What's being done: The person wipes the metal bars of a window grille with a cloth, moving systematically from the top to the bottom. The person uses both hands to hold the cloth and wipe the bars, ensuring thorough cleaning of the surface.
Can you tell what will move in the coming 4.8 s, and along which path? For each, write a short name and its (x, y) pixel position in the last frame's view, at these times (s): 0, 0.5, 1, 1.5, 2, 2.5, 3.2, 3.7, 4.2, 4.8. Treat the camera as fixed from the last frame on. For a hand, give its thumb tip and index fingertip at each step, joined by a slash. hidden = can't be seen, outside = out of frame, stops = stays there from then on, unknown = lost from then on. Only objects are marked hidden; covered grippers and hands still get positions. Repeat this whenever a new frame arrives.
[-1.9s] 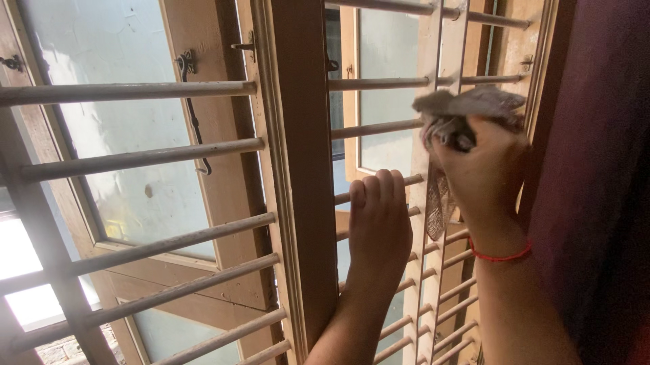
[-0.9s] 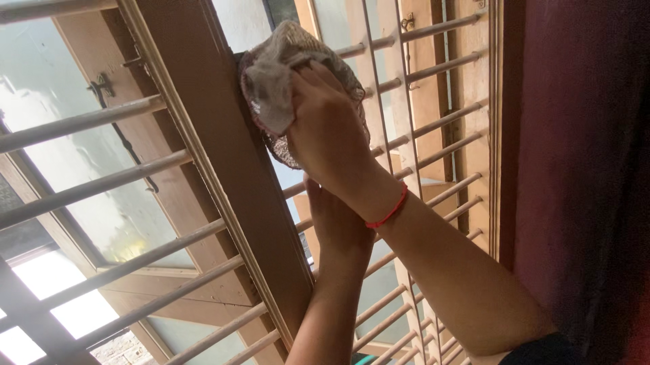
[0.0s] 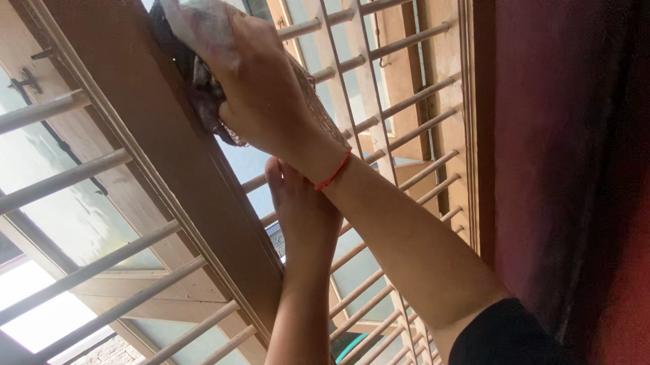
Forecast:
grey cleaning cloth: (203, 56) (265, 50) (309, 90) (310, 92) (352, 23) (357, 33) (351, 45) (369, 49) (374, 63) (399, 41)
left hand: (334, 166)/(323, 159) (329, 163)/(318, 160) (334, 170)/(320, 154) (336, 163)/(321, 152) (332, 164)/(314, 143) (338, 171)/(316, 142) (333, 172)/(311, 139) (336, 171)/(310, 139) (331, 167)/(307, 134) (327, 166)/(305, 135)
right hand: (237, 71)/(189, 21) (247, 53)/(256, 24) (315, 95)/(313, 79) (312, 110)/(307, 81) (348, 47)/(346, 17) (348, 23)/(345, 23) (337, 42)/(342, 23) (361, 46)/(362, 56) (378, 31)/(378, 36) (366, 5)/(371, 18)

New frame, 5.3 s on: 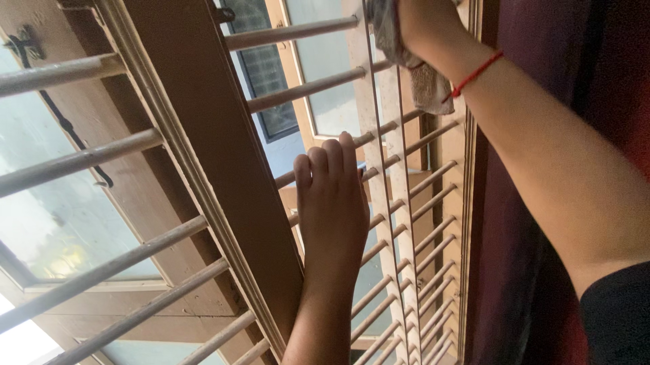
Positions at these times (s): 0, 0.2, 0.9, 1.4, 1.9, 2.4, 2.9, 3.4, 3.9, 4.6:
grey cleaning cloth: (401, 49) (406, 23) (403, 18) (390, 99) (396, 89) (416, 114) (430, 136) (300, 105) (311, 106) (269, 126)
left hand: (356, 177)/(340, 141) (354, 179)/(341, 138) (353, 179)/(343, 137) (362, 174)/(344, 139) (364, 171)/(346, 138) (364, 176)/(345, 138) (357, 177)/(341, 140) (355, 169)/(344, 143) (356, 182)/(342, 155) (370, 220)/(350, 181)
right hand: outside/(396, 11) outside/(392, 17) (395, 12)/(388, 7) (403, 69)/(385, 91) (402, 68)/(392, 89) (407, 93)/(402, 106) (417, 126)/(410, 141) (221, 97)/(232, 86) (234, 105)/(258, 100) (224, 91)/(250, 95)

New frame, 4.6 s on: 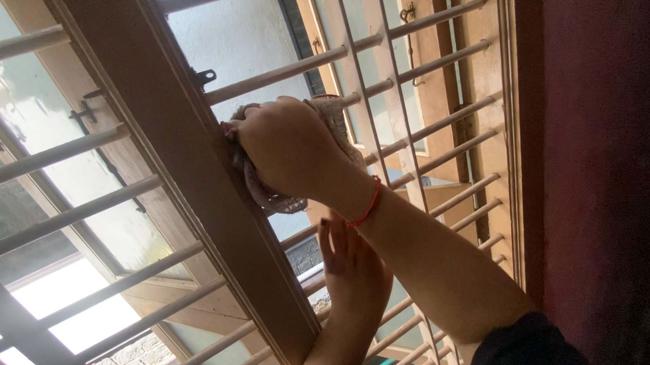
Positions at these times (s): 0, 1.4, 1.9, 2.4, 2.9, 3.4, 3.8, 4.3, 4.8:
grey cleaning cloth: (279, 162) (323, 206) (335, 196) (387, 194) outside (429, 202) (356, 100) (392, 112) (395, 152)
left hand: (386, 243)/(362, 206) (383, 299)/(375, 254) (381, 296)/(371, 257) (378, 300)/(369, 255) outside/(400, 322) (337, 236)/(338, 194) (394, 114)/(364, 106) (409, 139)/(324, 119) (424, 207)/(365, 151)
right hand: (240, 138)/(263, 137) (298, 202)/(304, 191) (318, 185)/(316, 173) (386, 215)/(387, 210) (458, 349)/(428, 310) (492, 171)/(446, 171) (374, 125)/(359, 112) (385, 138)/(374, 136) (396, 187)/(401, 159)

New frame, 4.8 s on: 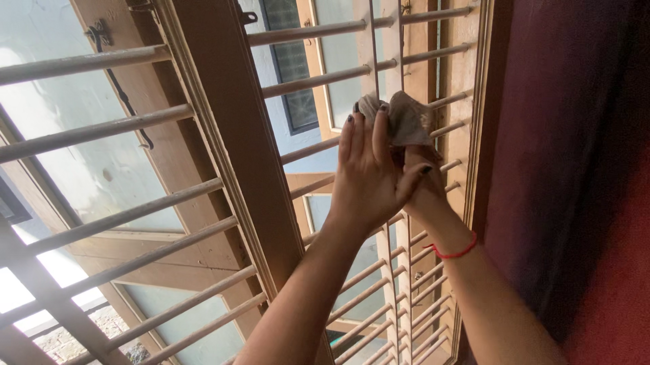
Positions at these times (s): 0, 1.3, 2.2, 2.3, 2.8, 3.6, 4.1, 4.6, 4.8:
grey cleaning cloth: (398, 122) (405, 185) (396, 111) (397, 100) (410, 126) (407, 149) (405, 161) (412, 129) (446, 108)
left hand: (424, 166)/(378, 116) (400, 200)/(391, 172) (378, 201)/(378, 168) (379, 202)/(379, 168) (373, 206)/(376, 169) (385, 210)/(372, 170) (386, 211)/(372, 171) stops
right hand: (389, 155)/(395, 130) (409, 198)/(403, 179) (387, 82)/(385, 82) (383, 76)/(376, 84) (388, 131)/(392, 119) (381, 163)/(386, 140) (395, 180)/(394, 167) (417, 97)/(409, 108) (419, 96)/(414, 108)

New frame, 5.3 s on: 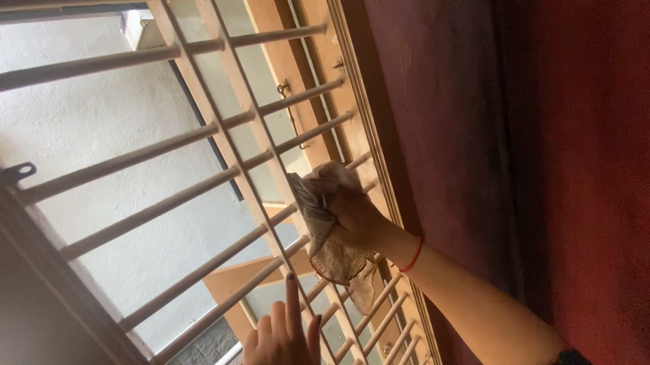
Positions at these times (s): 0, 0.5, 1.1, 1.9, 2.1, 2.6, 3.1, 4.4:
grey cleaning cloth: (330, 218) (329, 223) (367, 193) (342, 195) (341, 208) (375, 207) (371, 212) (341, 134)
left hand: (316, 320)/(287, 271) (323, 306)/(284, 268) (318, 311)/(287, 274) (314, 313)/(283, 269) (306, 319)/(277, 274) (309, 315)/(278, 277) (305, 315)/(279, 278) (322, 317)/(296, 275)
right hand: (308, 209)/(310, 200) (300, 192)/(308, 195) (352, 206)/(346, 190) (325, 211)/(330, 205) (322, 229)/(325, 235) (359, 212)/(352, 200) (369, 226)/(359, 215) (300, 123)/(298, 131)

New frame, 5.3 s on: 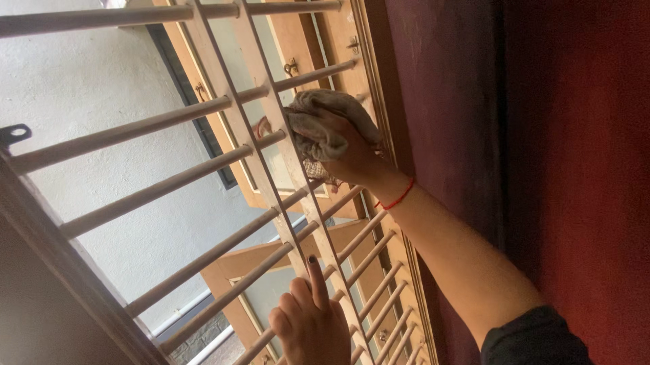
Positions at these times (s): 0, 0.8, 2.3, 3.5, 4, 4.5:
grey cleaning cloth: (323, 130) (336, 83) (429, 295) (350, 242) (361, 226) (383, 212)
left hand: (323, 300)/(303, 258) (328, 293)/(314, 249) (327, 290)/(313, 240) (317, 284)/(301, 239) (319, 284)/(300, 245) (314, 285)/(300, 238)
right hand: (295, 126)/(294, 127) (319, 85)/(318, 82) (414, 274)/(404, 267) (339, 233)/(330, 226) (344, 217)/(342, 218) (362, 203)/(364, 200)

